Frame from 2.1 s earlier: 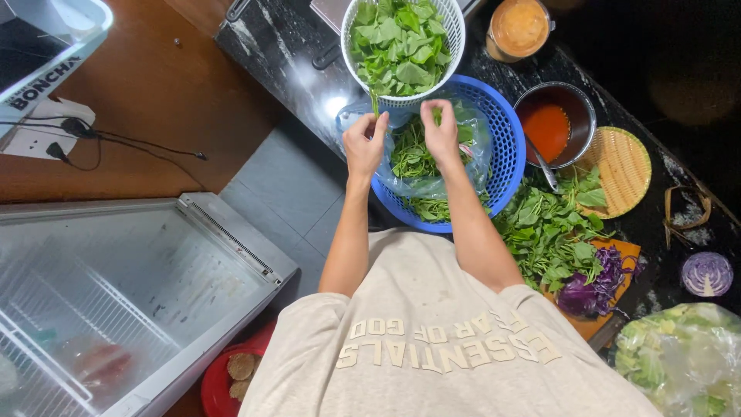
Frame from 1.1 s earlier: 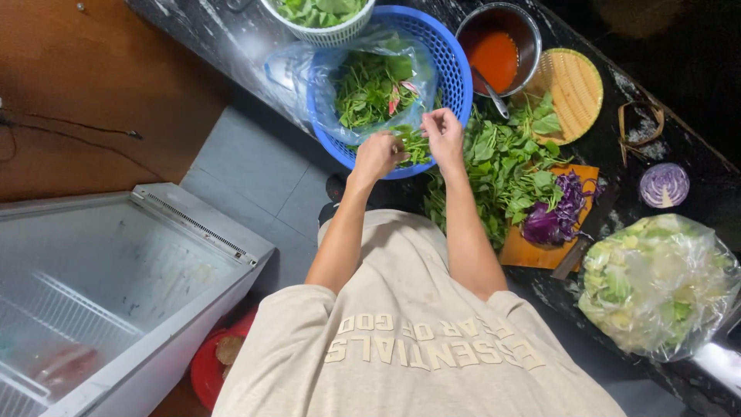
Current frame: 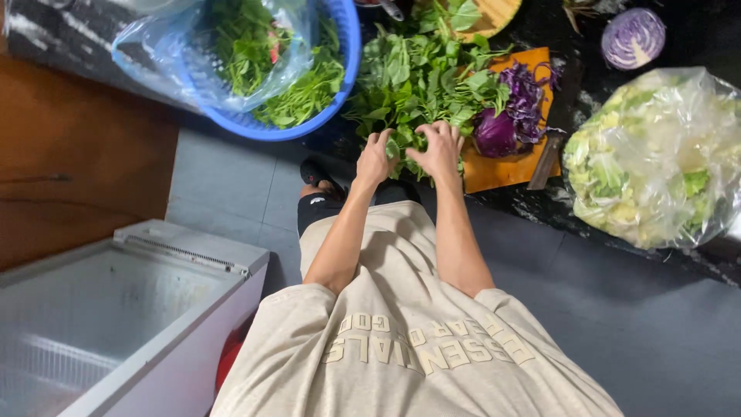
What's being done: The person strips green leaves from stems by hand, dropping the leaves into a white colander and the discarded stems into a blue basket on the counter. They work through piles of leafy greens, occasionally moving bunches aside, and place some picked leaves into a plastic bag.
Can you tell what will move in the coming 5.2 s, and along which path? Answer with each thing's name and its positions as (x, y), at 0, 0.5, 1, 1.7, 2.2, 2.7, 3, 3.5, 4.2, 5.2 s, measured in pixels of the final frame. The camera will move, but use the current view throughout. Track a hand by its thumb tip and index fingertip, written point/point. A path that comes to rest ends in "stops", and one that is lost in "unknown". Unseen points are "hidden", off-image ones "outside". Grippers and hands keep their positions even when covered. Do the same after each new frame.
handful of leafy green sprigs: (403, 137) (445, 137) (492, 127) (522, 110) (428, 113) (324, 139) (294, 131) (291, 136) (268, 124) (268, 120)
left hand: (397, 157)/(392, 132) (438, 134)/(428, 127) (471, 131)/(462, 124) (525, 136)/(523, 124) (420, 127)/(423, 116) (340, 156)/(327, 140) (313, 157)/(295, 149) (295, 154)/(280, 154) (284, 143)/(275, 143) (265, 134)/(265, 126)
right hand: (408, 148)/(416, 133) (445, 165)/(459, 147) (524, 132)/(529, 126) (547, 140)/(546, 141) (440, 136)/(449, 112) (365, 142)/(372, 131) (318, 162)/(320, 155) (308, 159)/(309, 155) (287, 144)/(296, 128) (283, 153)/(281, 146)

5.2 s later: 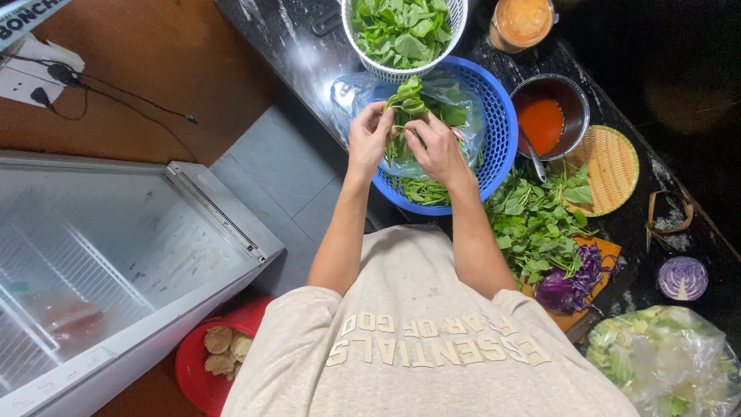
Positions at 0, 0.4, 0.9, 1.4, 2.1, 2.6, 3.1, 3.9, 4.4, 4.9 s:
handful of leafy green sprigs: (405, 102) (403, 112) (408, 106) (406, 112) (408, 134) (386, 132) (377, 114) (373, 110) (386, 119) (395, 138)
left hand: (393, 112)/(396, 106) (383, 110)/(382, 104) (400, 117)/(401, 117) (389, 114)/(397, 115) (405, 138)/(405, 125) (394, 135)/(396, 129) (371, 112)/(365, 96) (400, 123)/(401, 125) (401, 131)/(400, 140) (402, 138)/(387, 148)
right hand: (406, 135)/(407, 128) (447, 106)/(445, 112) (408, 124)/(410, 113) (441, 108)/(444, 125) (416, 141)/(417, 135) (421, 127)/(423, 126) (420, 125)/(415, 133) (406, 132)/(407, 134) (414, 142)/(408, 151) (451, 149)/(443, 157)

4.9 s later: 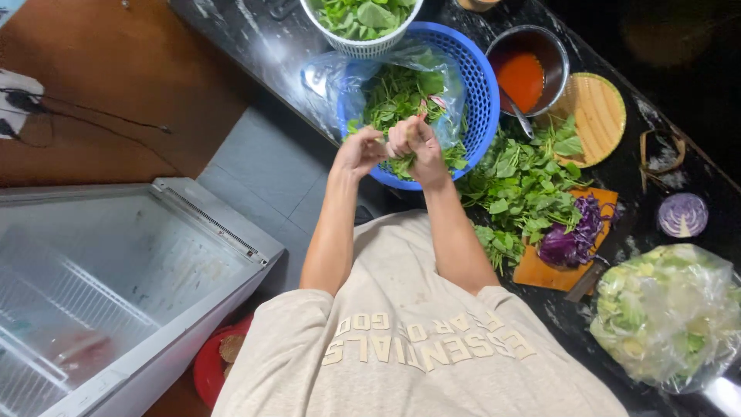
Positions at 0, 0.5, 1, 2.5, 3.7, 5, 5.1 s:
tied bunch of leafy greens with red band: (399, 96) (399, 96) (399, 96) (399, 96) (399, 96) (433, 108) (432, 108)
translucent blue plastic bag: (387, 95) (387, 95) (387, 95) (387, 95) (387, 95) (425, 104) (424, 104)
handful of leafy green sprigs: (368, 131) (374, 117) (437, 152) hidden hidden hidden hidden
left hand: (377, 129)/(364, 140) (391, 139)/(381, 143) (429, 159)/(422, 151) (446, 143)/(441, 144) (438, 134)/(426, 110) (421, 108)/(416, 102) (417, 105)/(413, 101)
right hand: (424, 137)/(417, 146) (428, 114)/(425, 108) (483, 124)/(478, 124) (432, 46)/outside (443, 92)/(456, 88) (452, 120)/(461, 113) (453, 127)/(460, 120)

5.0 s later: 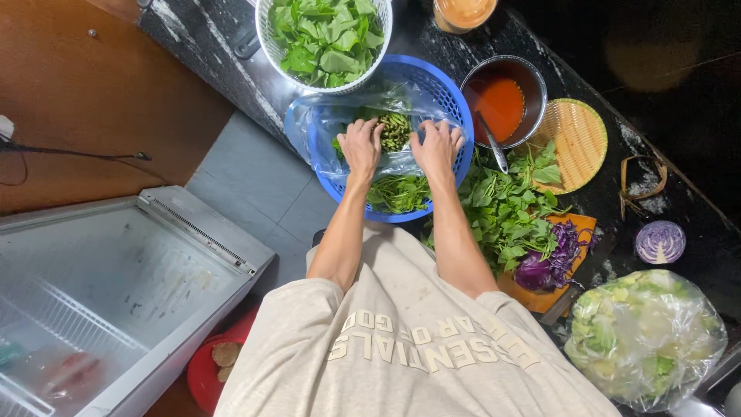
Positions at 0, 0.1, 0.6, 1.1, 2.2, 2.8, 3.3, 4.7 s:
tied bunch of leafy greens with red band: (388, 131) (386, 131) (377, 130) (378, 127) (394, 134) (395, 134) (397, 151) (388, 156)
translucent blue plastic bag: (376, 131) (375, 131) (370, 139) (369, 136) (375, 145) (375, 145) (388, 162) (390, 150)
left hand: (381, 125)/(375, 119) (376, 123)/(372, 119) (353, 110)/(350, 114) (353, 102)/(349, 108) (371, 125)/(368, 130) (380, 122)/(376, 119) (375, 106)/(363, 110) (386, 153)/(375, 154)
right hand: (412, 135)/(421, 128) (414, 141)/(420, 135) (414, 160)/(406, 160) (409, 155)/(401, 156) (373, 143)/(404, 110) (378, 147)/(399, 113) (397, 165)/(390, 135) (387, 160)/(394, 118)

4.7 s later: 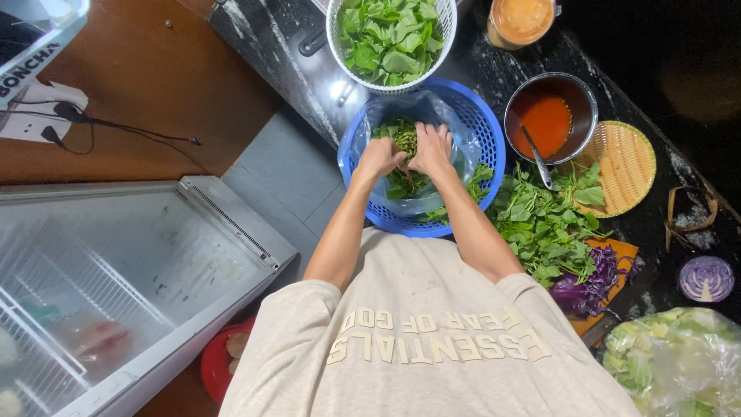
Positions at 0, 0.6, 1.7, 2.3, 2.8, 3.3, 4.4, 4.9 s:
tied bunch of leafy greens with red band: (402, 151) (408, 138) (394, 176) (399, 184) (413, 156) (424, 132) (398, 149) (395, 145)
translucent blue plastic bag: (411, 153) (408, 143) (398, 156) (402, 150) (395, 172) (389, 162) (400, 118) (400, 118)
left hand: (406, 155)/(395, 155) (406, 169)/(385, 160) (401, 130)/(392, 112) (401, 129)/(406, 133) (356, 111)/(387, 128) (388, 143)/(385, 146) (369, 138)/(391, 133) (350, 129)/(373, 124)
right hand: (406, 162)/(418, 121) (418, 140)/(432, 104) (397, 166)/(401, 141) (394, 174)/(404, 171) (443, 145)/(451, 143) (453, 125)/(463, 131) (429, 144)/(439, 149) (438, 153)/(439, 163)

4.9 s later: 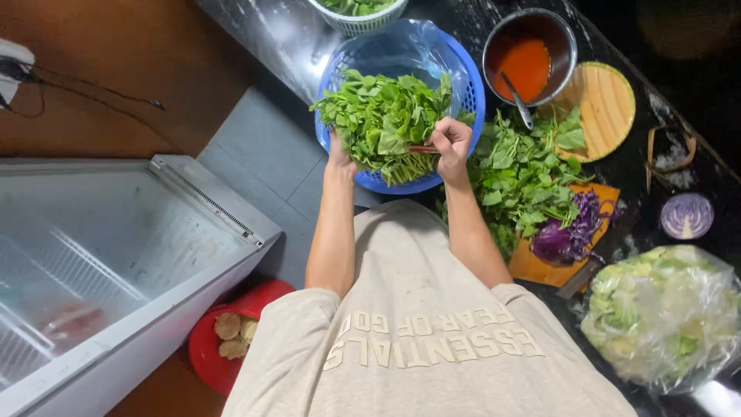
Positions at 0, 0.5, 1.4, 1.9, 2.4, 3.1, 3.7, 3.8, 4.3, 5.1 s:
tied bunch of leafy greens with red band: (388, 125) (475, 152) (640, 219) (596, 142) stops
handful of leafy green sprigs: hidden hidden hidden hidden (486, 224) (458, 192) (465, 177) (468, 172) (488, 161) (416, 114)
left hand: (341, 110)/(364, 103) (424, 129)/(439, 136) (639, 246)/(636, 230) (612, 241)/(610, 229) (473, 179)/(459, 156) (452, 177)/(417, 159) (471, 198)/(461, 184) (466, 188)/(459, 179) (479, 166)/(471, 168) (408, 135)/(412, 140)
right hand: (435, 131)/(436, 141) (548, 204)/(529, 206) (618, 246)/(627, 235) (609, 240)/(616, 242) (504, 188)/(517, 182) (459, 195)/(465, 180) (473, 177)/(475, 163) (473, 173)/(478, 158) (494, 152)/(512, 136) (410, 129)/(424, 107)

